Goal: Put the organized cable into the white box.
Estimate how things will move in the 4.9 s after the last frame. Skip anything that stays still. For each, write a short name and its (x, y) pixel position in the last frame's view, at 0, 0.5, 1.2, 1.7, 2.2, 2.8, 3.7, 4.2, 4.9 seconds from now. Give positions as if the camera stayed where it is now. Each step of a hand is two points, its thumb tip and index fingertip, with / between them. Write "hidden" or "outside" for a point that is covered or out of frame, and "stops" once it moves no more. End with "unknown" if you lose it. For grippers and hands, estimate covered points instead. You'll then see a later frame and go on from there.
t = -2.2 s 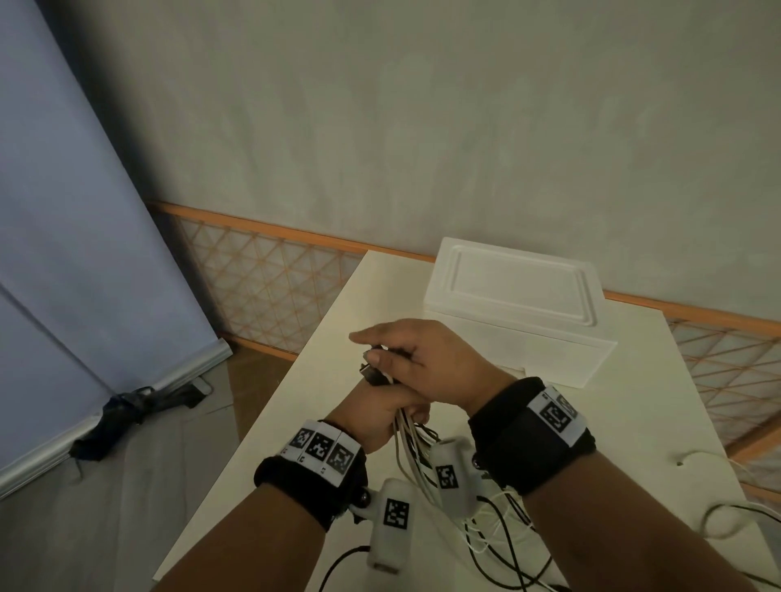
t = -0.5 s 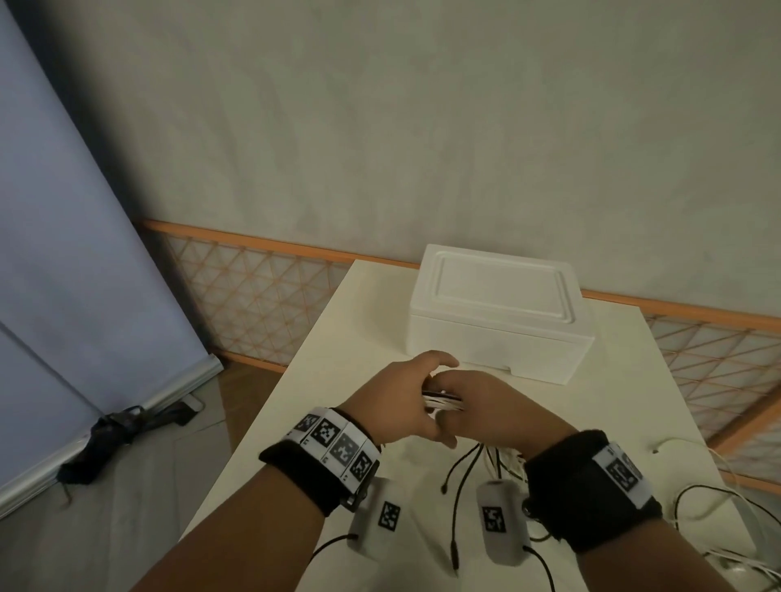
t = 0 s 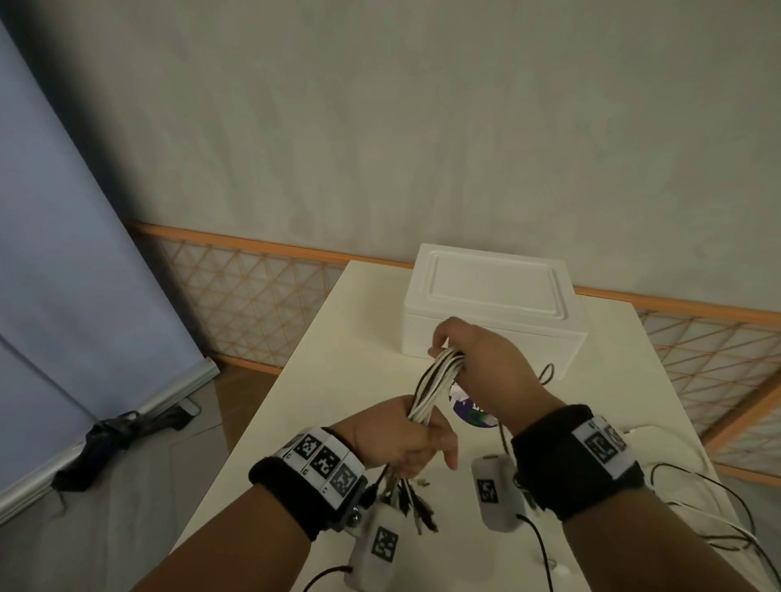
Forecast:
bundle of black and white cables: (432, 385) (407, 376) (383, 375) (377, 390) (384, 375) (373, 365) (349, 385) (346, 405) (346, 387)
left hand: (463, 439)/(456, 461) (426, 393)/(464, 342) (393, 375)/(401, 345) (399, 380)/(400, 370) (405, 390)/(394, 391) (356, 369)/(359, 417) (358, 372)/(360, 373) (360, 359)/(357, 366) (372, 359)/(357, 374)
right hand: (438, 357)/(436, 350) (405, 412)/(400, 396) (431, 485)/(425, 462) (387, 445)/(399, 433) (394, 385)/(362, 323) (388, 368)/(387, 370) (333, 352)/(331, 316) (335, 349)/(331, 341) (327, 343)/(319, 340)

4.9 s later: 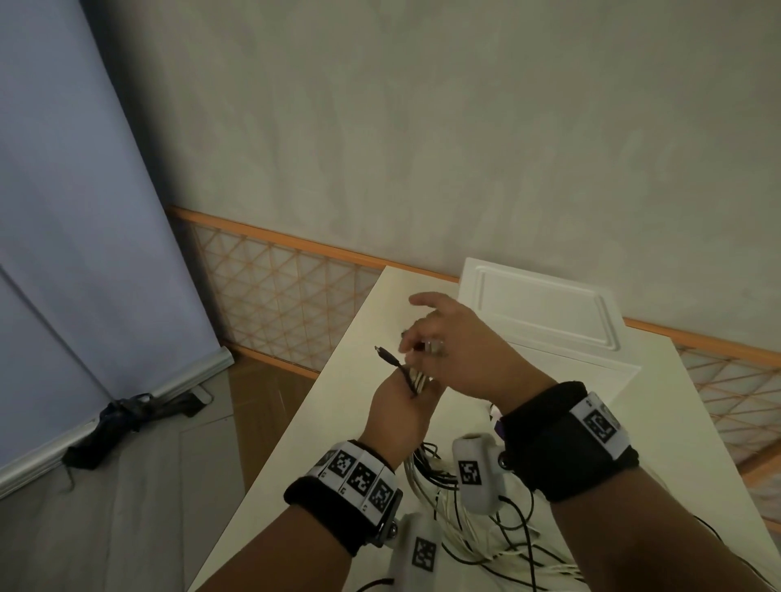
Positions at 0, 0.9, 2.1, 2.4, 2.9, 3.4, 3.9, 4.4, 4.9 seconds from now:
bundle of black and white cables: (421, 403) (427, 390) (416, 434) (417, 442) (421, 436) (397, 363) (401, 385) (407, 382) (402, 372)
left hand: (443, 375)/(430, 390) (450, 375)/(438, 400) (453, 404)/(456, 401) (446, 406)/(448, 410) (438, 384)/(447, 387) (429, 366)/(429, 348) (402, 344)/(414, 342) (416, 343)/(412, 360) (420, 354)/(406, 368)
right hand: (408, 356)/(400, 353) (417, 327)/(421, 329) (395, 357)/(378, 323) (390, 362)/(385, 351) (396, 344)/(384, 322) (405, 401)/(391, 373) (411, 400)/(413, 385) (409, 384)/(412, 386) (410, 390)/(404, 390)

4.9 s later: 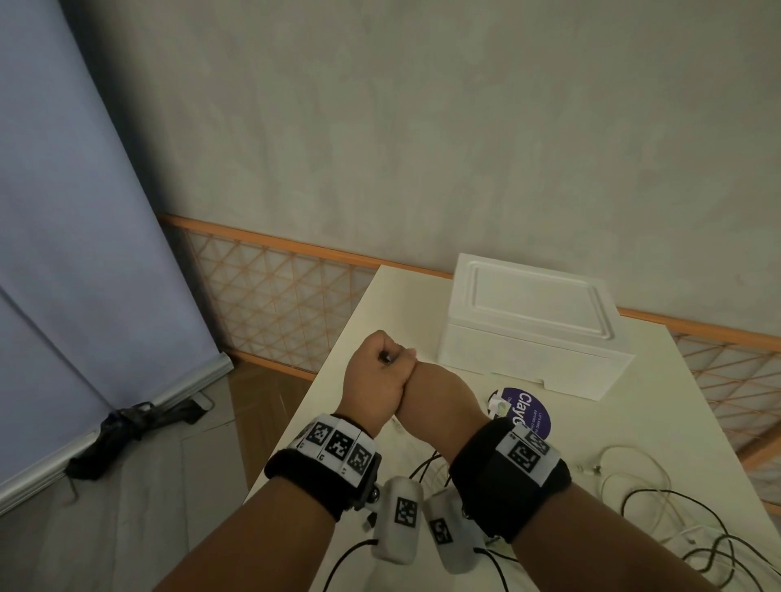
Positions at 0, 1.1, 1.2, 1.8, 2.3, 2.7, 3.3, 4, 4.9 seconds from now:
bundle of black and white cables: (395, 369) (404, 376) (404, 368) (400, 362) (408, 394) (397, 396) (430, 397) (440, 417) (449, 395)
left hand: (412, 349)/(399, 364) (411, 343)/(412, 334) (400, 344)/(389, 327) (439, 408)/(455, 372) (433, 378)/(431, 377) (382, 347)/(382, 364) (459, 431)/(457, 395) (435, 405)/(431, 407) (482, 394)/(498, 409)
right hand: (404, 386)/(399, 387) (403, 385)/(405, 390) (407, 378)/(413, 385) (380, 370)/(396, 358) (379, 388)/(378, 358) (412, 422)/(435, 422) (424, 401)/(431, 403) (455, 407)/(447, 391) (463, 355)/(458, 361)

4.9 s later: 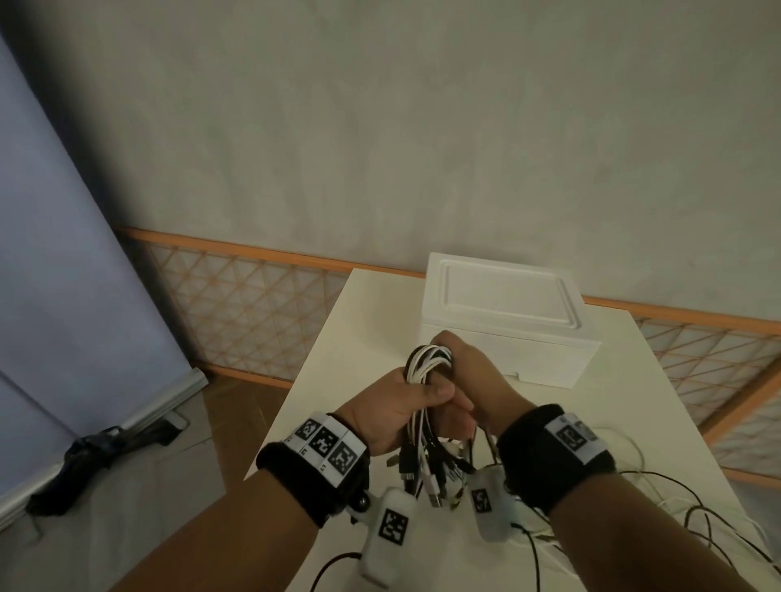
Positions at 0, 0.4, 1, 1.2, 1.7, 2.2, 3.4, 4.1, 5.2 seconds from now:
bundle of black and white cables: (422, 397) (432, 418) (411, 393) (394, 395) (414, 398) (438, 390) (450, 364) (468, 365) (418, 354)
left hand: (454, 394)/(469, 408) (463, 449)/(498, 375) (423, 412)/(474, 367) (397, 404)/(430, 355) (448, 393)/(439, 356) (470, 417)/(461, 424) (489, 387)/(472, 400) (491, 383)/(474, 395) (418, 338)/(410, 362)

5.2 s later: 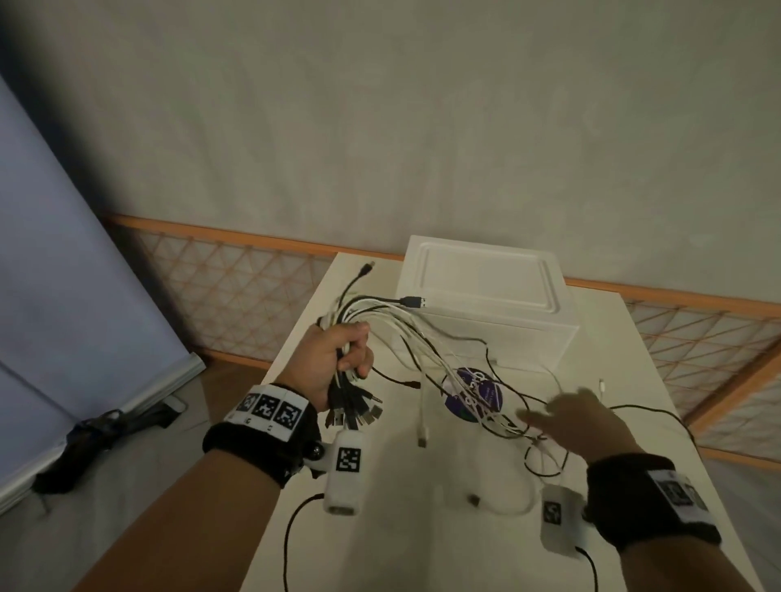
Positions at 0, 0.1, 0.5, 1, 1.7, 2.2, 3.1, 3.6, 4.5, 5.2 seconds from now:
bundle of black and white cables: (366, 342) (375, 344) (410, 376) (418, 397) (410, 384) (405, 395) (405, 391) (390, 385) (411, 399) (397, 400)
left hand: (367, 325)/(356, 350) (388, 340)/(373, 363) (432, 415)/(415, 418) (449, 450)/(459, 462) (449, 402)/(477, 373) (436, 407)/(459, 377) (434, 406)/(444, 364) (410, 390)/(403, 381) (440, 427)/(436, 429) (393, 432)/(395, 428)
right hand: (508, 414)/(553, 432) (486, 372)/(507, 340) (412, 344)/(422, 350) (386, 349)/(416, 356) unknown

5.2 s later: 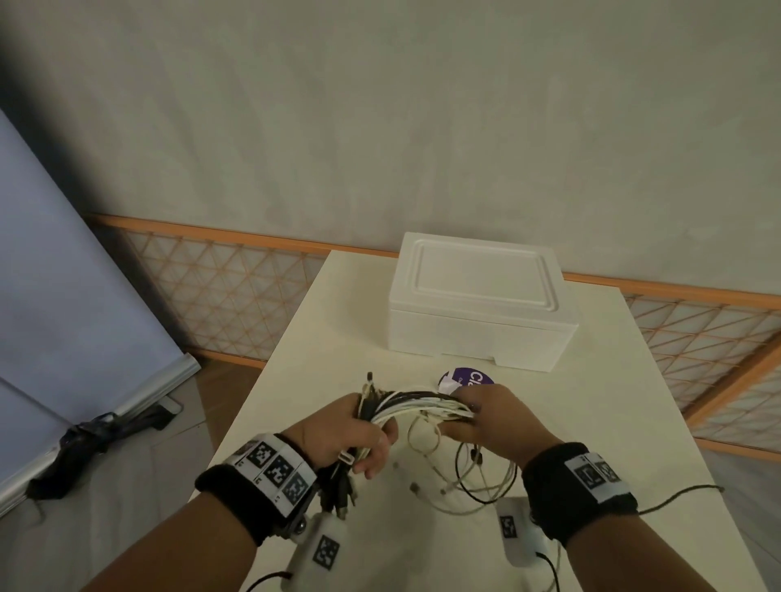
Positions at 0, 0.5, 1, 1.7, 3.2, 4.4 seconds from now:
bundle of black and white cables: (390, 409) (377, 389) (381, 396) (365, 395) (331, 380) (398, 431)
left hand: (387, 445)/(389, 439) (358, 422)/(359, 417) (387, 419)/(386, 421) (368, 412)/(359, 428) (336, 381)/(329, 385) (416, 468)/(415, 471)
right hand: (436, 428)/(443, 410) (495, 381)/(490, 396) (400, 411)/(392, 392) (413, 419)/(413, 435) (448, 455)/(450, 450) (393, 394)/(403, 396)

